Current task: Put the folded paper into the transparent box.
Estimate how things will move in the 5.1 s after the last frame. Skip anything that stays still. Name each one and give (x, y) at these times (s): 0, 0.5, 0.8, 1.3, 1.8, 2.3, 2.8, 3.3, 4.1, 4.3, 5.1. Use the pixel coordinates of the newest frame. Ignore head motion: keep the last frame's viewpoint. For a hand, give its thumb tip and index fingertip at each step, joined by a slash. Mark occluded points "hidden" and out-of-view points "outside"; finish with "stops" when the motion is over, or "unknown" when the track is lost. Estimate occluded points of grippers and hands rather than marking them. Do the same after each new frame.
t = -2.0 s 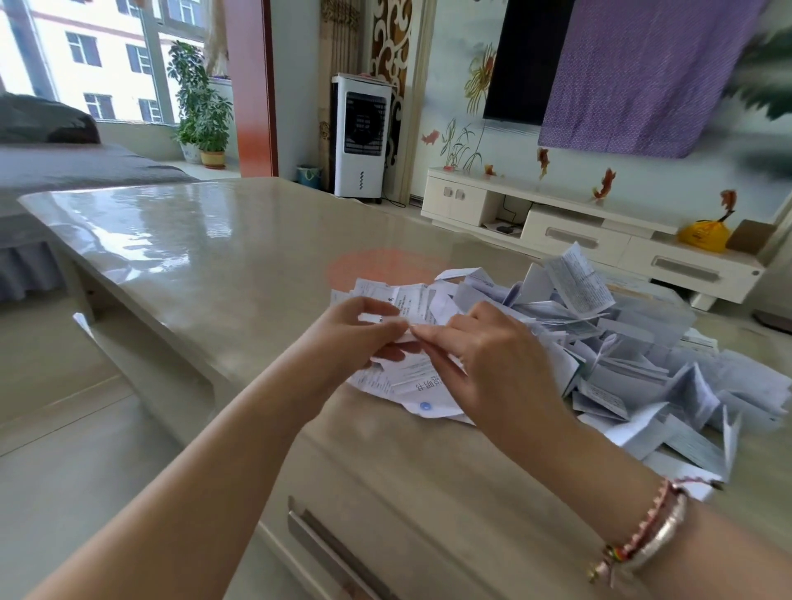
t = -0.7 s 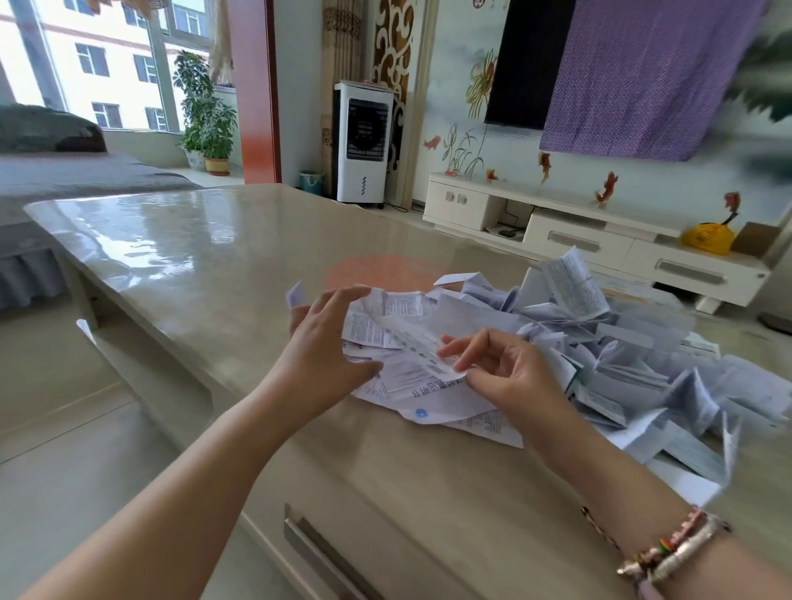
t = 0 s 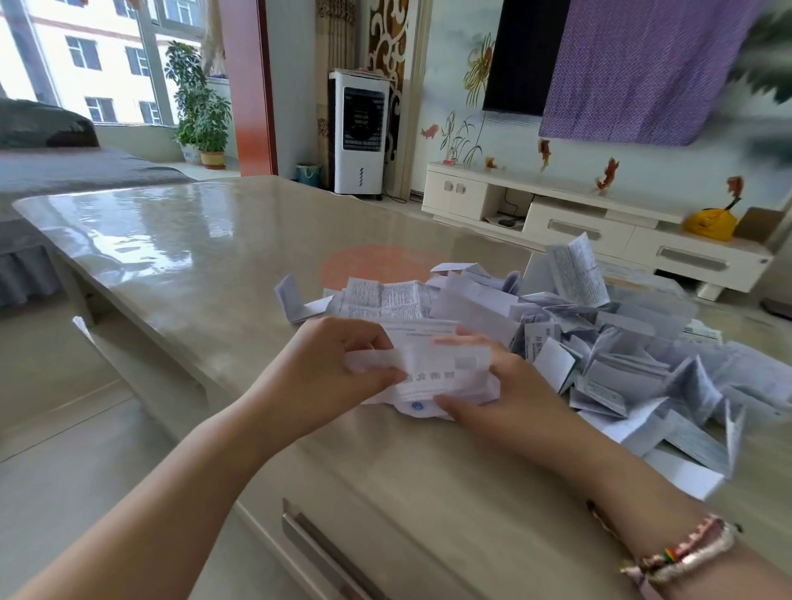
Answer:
white paper leaflet with blank back: (423, 369) (428, 363) (423, 370) (429, 373) (430, 371) (441, 375) (421, 374) (447, 379) (451, 383) (451, 383) (445, 332)
left hand: (401, 371)/(389, 372) (392, 359)/(373, 339) (385, 354)/(369, 313) (386, 344)/(386, 328) (412, 354)/(397, 344) (422, 372)/(399, 335) (385, 367)/(379, 325) (431, 370)/(420, 387) (394, 396)/(435, 367) (404, 397)/(430, 373) (423, 329)/(412, 317)
right hand: (432, 395)/(425, 356) (460, 342)/(468, 372) (457, 348)/(484, 371) (464, 349)/(489, 368) (440, 361)/(468, 319) (496, 386)/(479, 342) (448, 402)/(433, 376) (466, 385)/(451, 384) (487, 404)/(482, 361) (490, 403)/(487, 379) (486, 335)/(481, 334)

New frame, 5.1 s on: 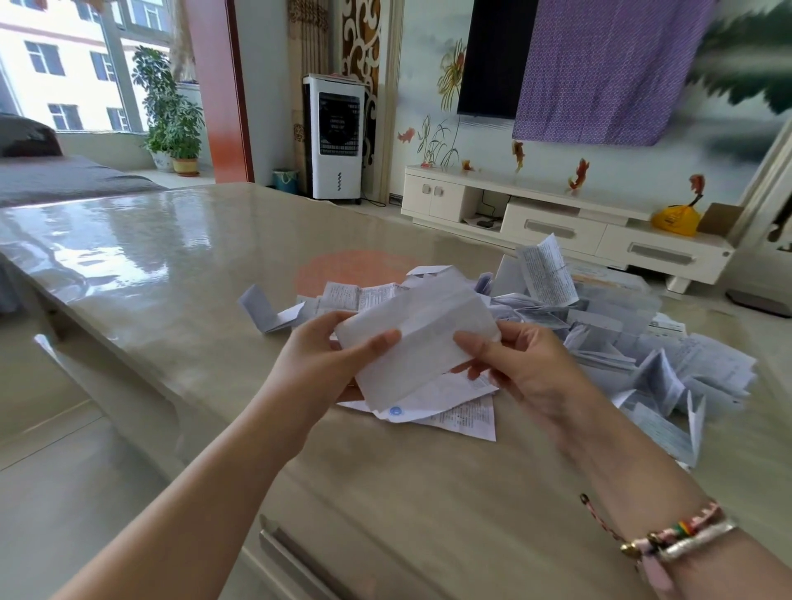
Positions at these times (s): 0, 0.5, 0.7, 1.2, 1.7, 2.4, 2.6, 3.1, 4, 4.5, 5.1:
white paper leaflet with blank back: (416, 336) (407, 341) (410, 327) (415, 382) (405, 385) (419, 381) (415, 383) (415, 385) (434, 337) (430, 362) (428, 351)
left hand: (393, 335)/(382, 323) (379, 343)/(371, 325) (371, 328)/(369, 321) (382, 378)/(377, 387) (379, 368)/(364, 352) (373, 374)/(389, 361) (351, 387)/(393, 362) (396, 370)/(396, 374) (412, 357)/(403, 348) (405, 369)/(405, 346) (409, 336)/(413, 353)
right hand: (456, 338)/(452, 338) (454, 344)/(451, 349) (459, 340)/(459, 327) (444, 372)/(452, 384) (433, 357)/(454, 352) (477, 386)/(460, 345) (457, 386)/(437, 361) (462, 391)/(424, 374) (433, 355)/(430, 361) (443, 340)/(443, 331) (449, 332)/(438, 327)

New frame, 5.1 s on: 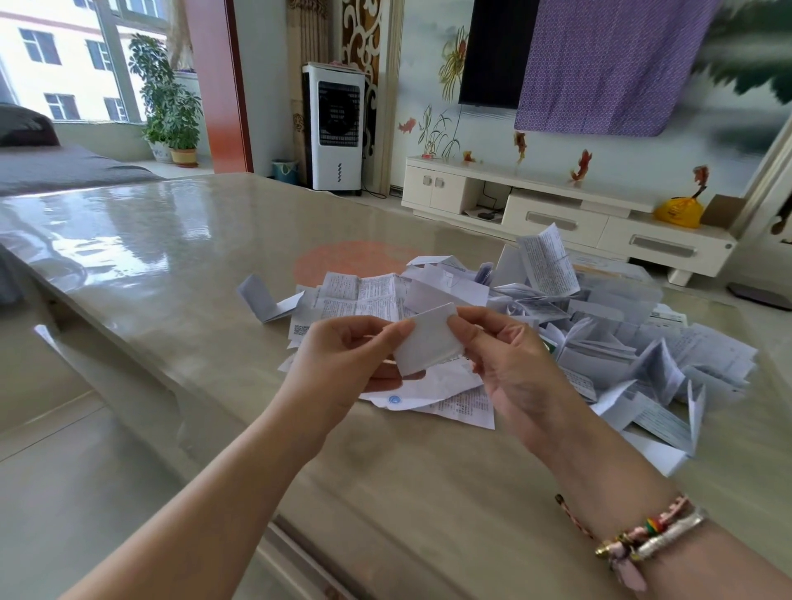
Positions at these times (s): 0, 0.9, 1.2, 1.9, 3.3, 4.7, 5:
white paper leaflet with blank back: (428, 339) (274, 284) (270, 280) (244, 286) stops
creased leaflet with dense print: (359, 296) (346, 300) (342, 295) (367, 336) (385, 371) (389, 365) (391, 364)
left hand: (408, 324)/(413, 341) (261, 300)/(264, 304) (267, 307)/(268, 305) (280, 330)/(304, 307) (350, 357)/(319, 334) (362, 363)/(353, 343) (330, 381)/(358, 328)
right hand: (449, 320)/(438, 316) (383, 326)/(369, 310) (377, 304)/(367, 313) (438, 341)/(445, 350) (437, 370)/(472, 388) (435, 373)/(448, 349) (474, 372)/(452, 357)

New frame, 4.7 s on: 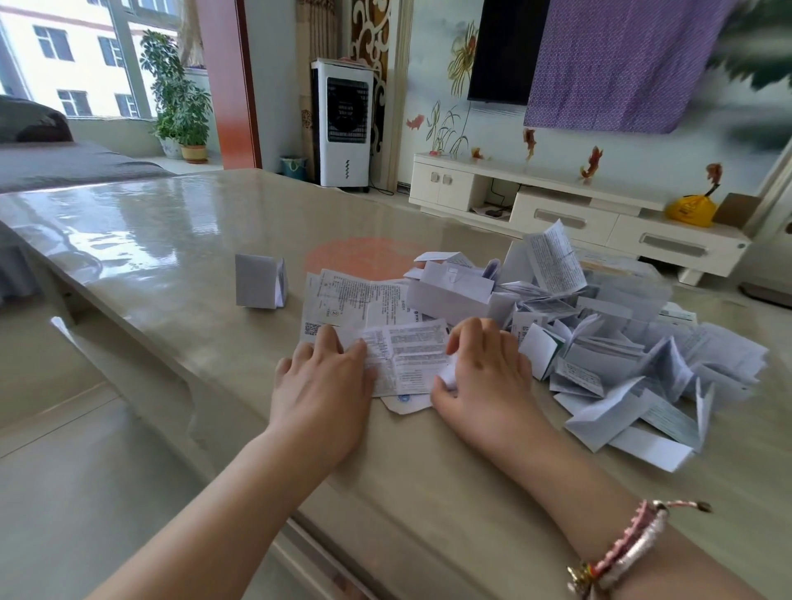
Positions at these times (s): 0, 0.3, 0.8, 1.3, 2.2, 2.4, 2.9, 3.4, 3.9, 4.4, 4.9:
creased leaflet with dense print: (398, 359) (401, 358) (392, 356) (399, 352) (398, 366) (398, 366) (407, 364) (405, 363) (406, 364) (416, 371) (431, 384)
left hand: (371, 356)/(363, 337) (341, 374)/(368, 322) (386, 386)/(376, 382) (354, 363)/(372, 365) (345, 330)/(329, 345) (346, 330)/(331, 341) (375, 342)/(369, 330) (340, 360)/(356, 327) (321, 365)/(347, 336) (408, 375)/(408, 359) (430, 385)/(432, 368)
right hand: (443, 368)/(457, 344) (482, 367)/(461, 351) (440, 381)/(416, 364) (445, 363)/(462, 368) (438, 342)/(469, 365) (438, 341)/(465, 343) (392, 359)/(424, 338) (454, 360)/(467, 345) (478, 371)/(448, 341) (452, 384)/(422, 355) (452, 396)/(432, 366)

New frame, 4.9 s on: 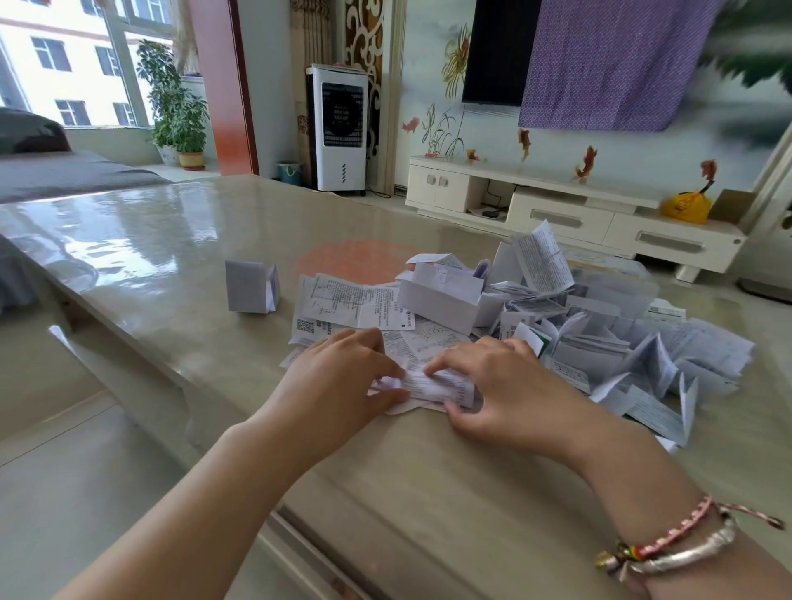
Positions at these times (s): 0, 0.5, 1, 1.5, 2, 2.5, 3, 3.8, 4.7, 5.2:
creased leaflet with dense print: (418, 384) (443, 338) (428, 368) (406, 374) (411, 372) (413, 371) (421, 376) (269, 321) (264, 309) (262, 303)
small printed leaflet with white back: (360, 303) (360, 303) (360, 303) (360, 303) (360, 303) (360, 303) (360, 303) (360, 303) (377, 373) (406, 372)
left hand: (417, 385)/(420, 368) (403, 339)/(415, 331) (405, 373)/(392, 396) (399, 367)/(381, 376) (398, 364)/(392, 331) (407, 367)/(391, 344) (438, 384)/(427, 342) (274, 331)/(246, 298) (298, 329)/(309, 272) (386, 320)/(394, 344)
right hand: (439, 395)/(420, 366) (446, 346)/(439, 332) (423, 358)/(415, 367) (403, 351)/(441, 372) (404, 369)/(433, 348) (440, 364)/(454, 351) (474, 362)/(468, 342) (376, 334)/(378, 314) (416, 384)/(392, 384) (413, 398)/(412, 372)

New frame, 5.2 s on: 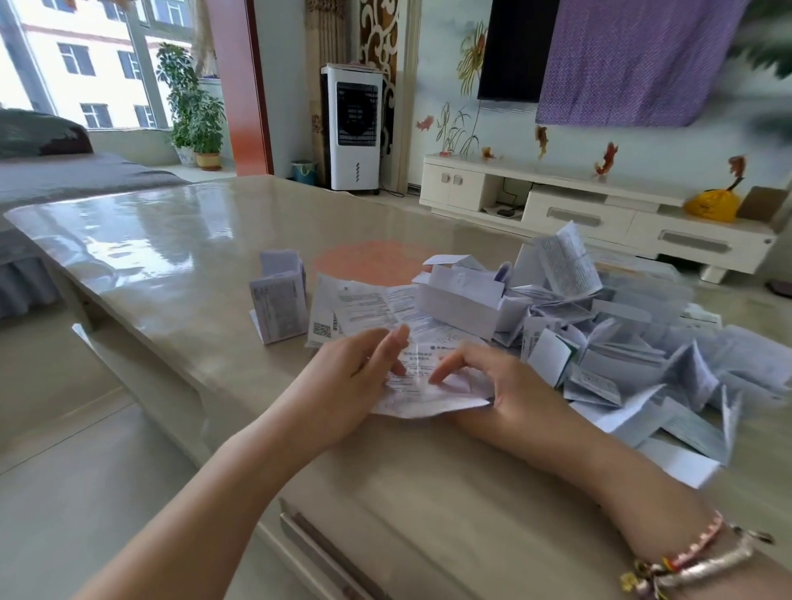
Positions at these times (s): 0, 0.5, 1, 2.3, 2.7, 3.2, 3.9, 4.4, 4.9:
small printed leaflet with white back: (427, 381) (420, 368) (426, 355) (398, 349) (371, 305) (356, 274) (331, 271) (351, 281) (351, 281)
printed sheet with blue logo: (408, 328) (408, 328) (408, 328) (408, 328) (408, 328) (408, 328) (408, 328) (408, 328) (402, 350)
left hand: (409, 329)/(415, 352) (402, 362)/(375, 310) (424, 375)/(416, 348) (385, 341)/(370, 342) (362, 308)/(338, 301) (318, 300)/(304, 302) (289, 318)/(306, 307) (312, 310)/(329, 293) (437, 426)/(432, 355)
right hand: (436, 410)/(435, 382) (443, 377)/(478, 358) (452, 362)/(458, 321) (427, 379)/(423, 358) (393, 322)/(380, 311) (373, 291)/(356, 272) (345, 277)/(334, 271) (390, 359)/(384, 334) (452, 352)/(432, 338)

